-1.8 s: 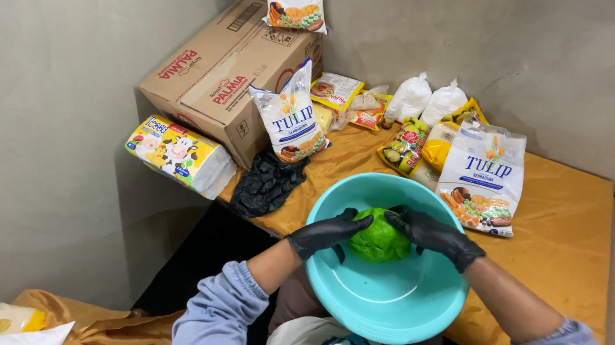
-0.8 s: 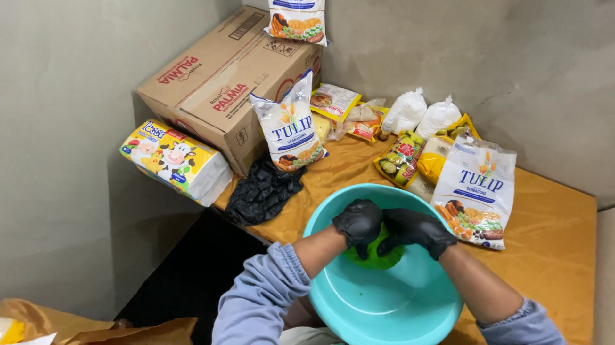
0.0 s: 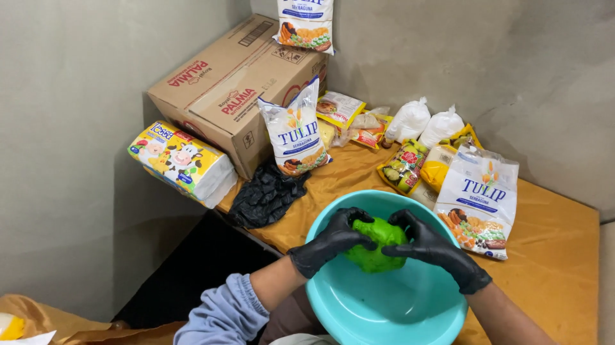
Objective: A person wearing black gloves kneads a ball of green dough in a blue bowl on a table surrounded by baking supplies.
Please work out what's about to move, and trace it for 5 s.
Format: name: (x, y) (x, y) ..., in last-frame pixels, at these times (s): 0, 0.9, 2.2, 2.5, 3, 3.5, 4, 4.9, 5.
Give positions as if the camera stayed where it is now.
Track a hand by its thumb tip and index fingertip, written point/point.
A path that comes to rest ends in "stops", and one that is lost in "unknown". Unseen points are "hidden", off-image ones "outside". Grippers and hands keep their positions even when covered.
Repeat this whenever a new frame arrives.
green dough ball: (377, 244) (376, 251) (380, 251) (378, 247) (387, 245) (377, 246) (384, 242) (383, 255) (385, 256)
left hand: (376, 243)/(371, 221) (370, 227)/(358, 209) (371, 278)/(368, 242) (385, 230)/(365, 214) (378, 268)/(366, 230) (369, 266)/(357, 227) (385, 241)/(376, 213) (379, 272)/(377, 228) (384, 255)/(375, 219)
right hand: (383, 250)/(389, 220) (408, 248)/(401, 241) (404, 253)/(402, 241) (393, 232)/(393, 223) (385, 270)/(391, 234) (384, 266)/(379, 235) (391, 236)/(393, 217) (374, 283)/(378, 231) (387, 262)/(393, 228)

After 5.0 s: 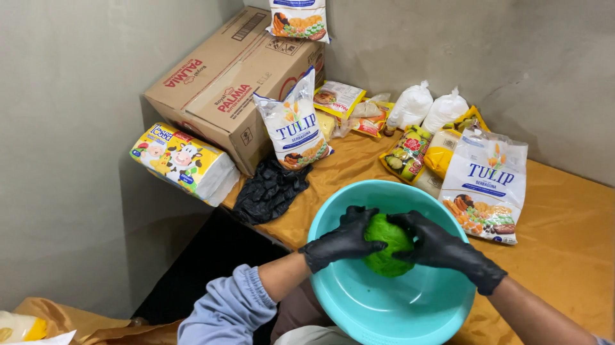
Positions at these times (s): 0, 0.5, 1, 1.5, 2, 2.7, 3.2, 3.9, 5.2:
green dough ball: (388, 245) (385, 238) (386, 253) (379, 251) (385, 247) (380, 246) (362, 242) (391, 260) (362, 232)
left hand: (387, 244)/(377, 208) (386, 238)/(367, 208) (383, 263)/(390, 229) (386, 221)/(364, 222) (381, 266)/(376, 234) (364, 227)/(368, 207) (326, 226)/(336, 195) (320, 227)/(325, 196) (319, 228)/(326, 198)
right hand: (391, 250)/(396, 217) (391, 250)/(400, 216) (382, 274)/(389, 236) (387, 227)/(390, 222) (389, 270)/(388, 229) (383, 282)/(371, 215) (356, 277)/(333, 226) (399, 293)/(371, 250) (354, 257)/(336, 232)

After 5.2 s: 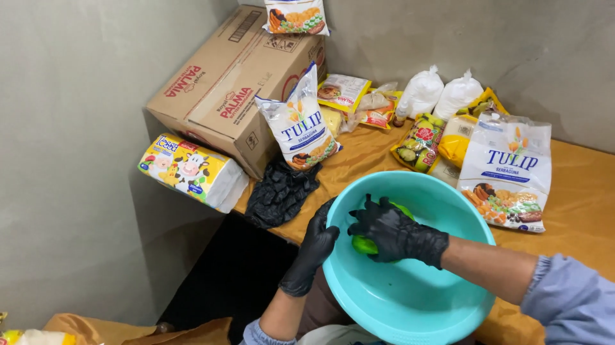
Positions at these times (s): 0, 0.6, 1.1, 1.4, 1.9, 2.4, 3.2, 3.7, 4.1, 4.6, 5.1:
green dough ball: (379, 230) (408, 237) (384, 255) (382, 235) (407, 228) (396, 218) (382, 279) (381, 222) (398, 229) (381, 225) (383, 242)
left hand: (334, 230)/(339, 198) (333, 233)/(342, 198) (332, 230)/(337, 199) (333, 231)/(339, 198) (336, 233)/(342, 200) (334, 235)/(339, 201) (329, 231)/(327, 197) stops
right hand: (372, 256)/(351, 231) (423, 261)/(414, 201) (387, 280)/(357, 252) (371, 248)/(365, 204) (431, 281)/(392, 223) (383, 225)/(380, 192) (383, 310)/(351, 280) (369, 235)/(375, 196) (396, 263)/(380, 203) (359, 231)/(351, 202) (397, 285)/(380, 208)

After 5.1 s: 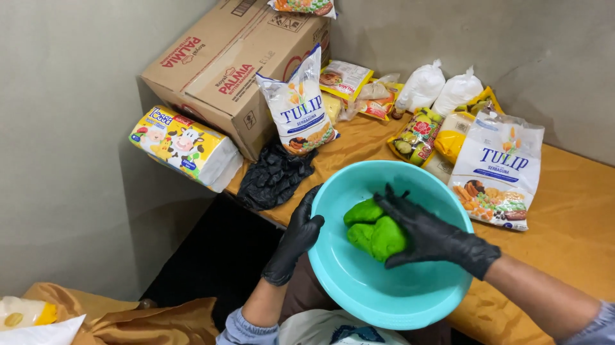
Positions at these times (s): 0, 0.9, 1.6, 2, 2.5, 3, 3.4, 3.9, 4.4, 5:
green dough ball: (376, 229) (384, 214) (385, 216) (384, 215) (388, 226) (384, 221) (381, 223) (383, 211) (390, 211) (384, 210)
left hand: (317, 218)/(320, 185) (345, 211)/(346, 192) (375, 207)/(356, 188) (387, 188)/(371, 185) (390, 238)/(374, 217) (376, 205)/(360, 198) (377, 198)/(364, 196) (378, 187)/(361, 189) (392, 233)/(382, 199) (374, 220)/(359, 199)
right hand: (386, 271)/(375, 196) (409, 226)/(413, 203) (380, 217)/(395, 206) (397, 195)/(391, 188) (399, 245)/(406, 222) (398, 227)/(409, 210) (378, 212)/(391, 198) (401, 195)/(394, 194) (392, 246)/(401, 200) (395, 231)/(401, 200)

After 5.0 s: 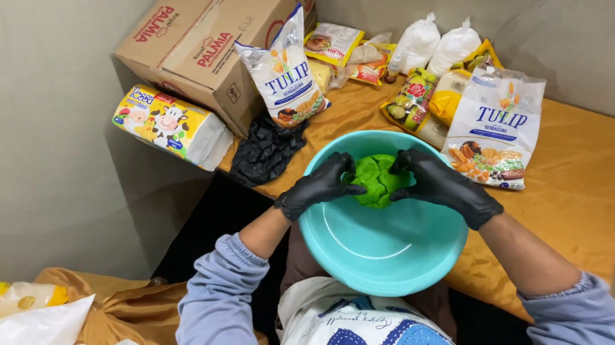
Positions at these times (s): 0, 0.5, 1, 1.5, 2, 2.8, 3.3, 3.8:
green dough ball: (377, 180) (377, 184) (377, 185) (374, 189) (375, 190) (384, 206) (378, 205) (376, 198)
left hand: (367, 191)/(351, 171) (375, 200)/(360, 171) (370, 168)/(357, 163) (374, 208)/(357, 183) (385, 197)/(360, 171) (380, 232)/(380, 187) (375, 198)/(357, 183) (372, 210)/(364, 169)
right hand: (389, 201)/(395, 169) (380, 190)/(384, 161) (392, 160)/(391, 155) (378, 197)/(388, 163) (384, 198)/(379, 166) (391, 229)/(390, 185) (384, 192)/(375, 178) (379, 207)/(385, 176)

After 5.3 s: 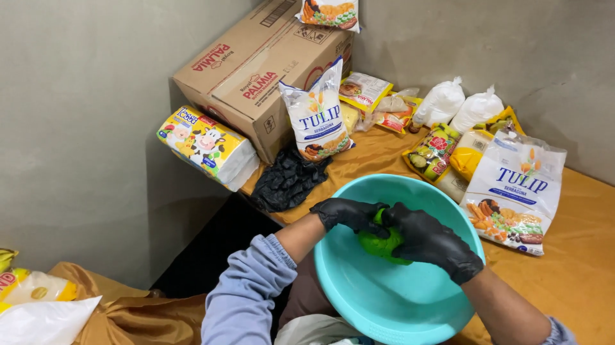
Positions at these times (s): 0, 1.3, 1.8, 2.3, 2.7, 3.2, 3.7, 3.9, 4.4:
green dough ball: (384, 237) (390, 228) (392, 233) (392, 231) (394, 231) (401, 237) stops
left hand: (392, 239)/(390, 206) (393, 205)/(372, 199) (368, 253)/(375, 217) (374, 219)/(364, 203) (391, 224)/(380, 207) (414, 248)/(408, 229) (393, 212)/(372, 209) (393, 218)/(380, 208) (394, 260)/(385, 229)
right hand: (391, 257)/(390, 221) (403, 209)/(402, 204) (397, 262)/(410, 233) (415, 219)/(419, 219) (408, 235)/(412, 208) (399, 248)/(412, 224) (411, 216)/(419, 220) (404, 213)/(416, 214) (403, 248)/(420, 223)

